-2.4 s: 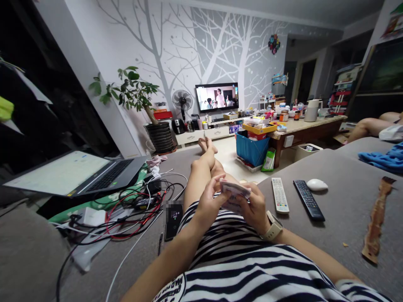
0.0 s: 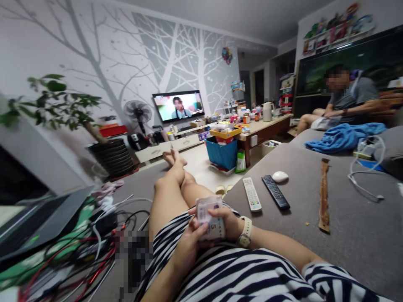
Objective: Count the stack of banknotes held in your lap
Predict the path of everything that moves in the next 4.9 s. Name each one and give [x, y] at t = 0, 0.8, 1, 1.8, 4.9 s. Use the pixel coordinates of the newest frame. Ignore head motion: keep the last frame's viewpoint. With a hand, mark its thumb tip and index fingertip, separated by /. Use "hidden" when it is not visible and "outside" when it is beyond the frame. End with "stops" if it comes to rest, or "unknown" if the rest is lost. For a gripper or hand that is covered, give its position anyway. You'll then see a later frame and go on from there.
stack of purple banknotes: [210, 218] [188, 212] [192, 212] [180, 222] [192, 210]
left hand: [203, 222]/[197, 206] [190, 216]/[193, 212] [190, 213]/[194, 210] [180, 213]/[184, 199] unknown
right hand: [211, 212]/[194, 218] [199, 234]/[191, 225] [200, 222]/[197, 224] [190, 223]/[191, 229] [204, 209]/[200, 211]

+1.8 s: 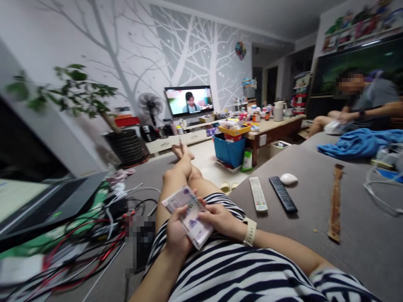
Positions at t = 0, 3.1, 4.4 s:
stack of purple banknotes: [188, 216] [202, 206] [201, 210]
right hand: [198, 218]/[198, 224] [213, 206]/[208, 207] [216, 204]/[207, 212]

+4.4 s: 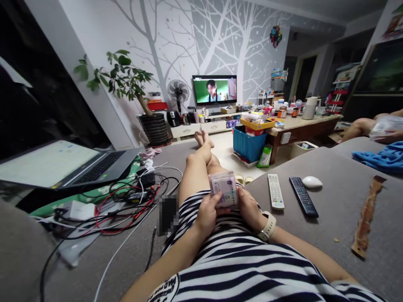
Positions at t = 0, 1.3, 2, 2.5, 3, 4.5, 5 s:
stack of purple banknotes: [224, 190] [221, 192] [220, 192] [220, 193] [220, 194] [220, 193] [221, 203]
right hand: [239, 187]/[228, 193] [231, 192]/[236, 196] [233, 196]/[232, 201] [235, 196]/[235, 207] [234, 197]/[232, 203] [236, 197]/[233, 207] [231, 193]/[235, 197]

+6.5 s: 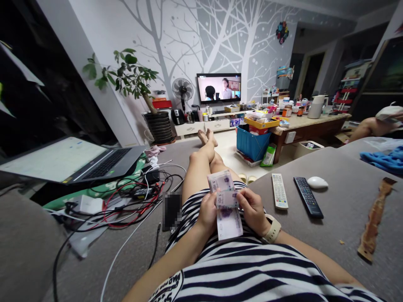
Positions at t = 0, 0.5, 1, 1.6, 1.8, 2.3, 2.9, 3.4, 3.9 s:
left hand: [221, 187]/[227, 191] [221, 188]/[224, 192] [222, 188]/[226, 189] [221, 188]/[225, 191] [221, 188]/[226, 191] [222, 189]/[227, 189] [225, 191]/[227, 189] [220, 189]/[223, 191] [215, 184]/[220, 181]

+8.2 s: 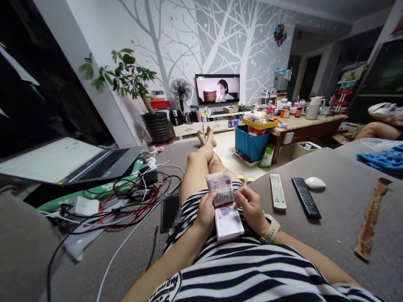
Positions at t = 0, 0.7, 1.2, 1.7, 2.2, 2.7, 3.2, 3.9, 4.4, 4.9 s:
left hand: [220, 189]/[224, 190] [220, 190]/[223, 190] [219, 189]/[223, 190] [219, 189]/[223, 193] [220, 189]/[225, 189] [226, 195]/[226, 189] [219, 190]/[224, 190] unknown

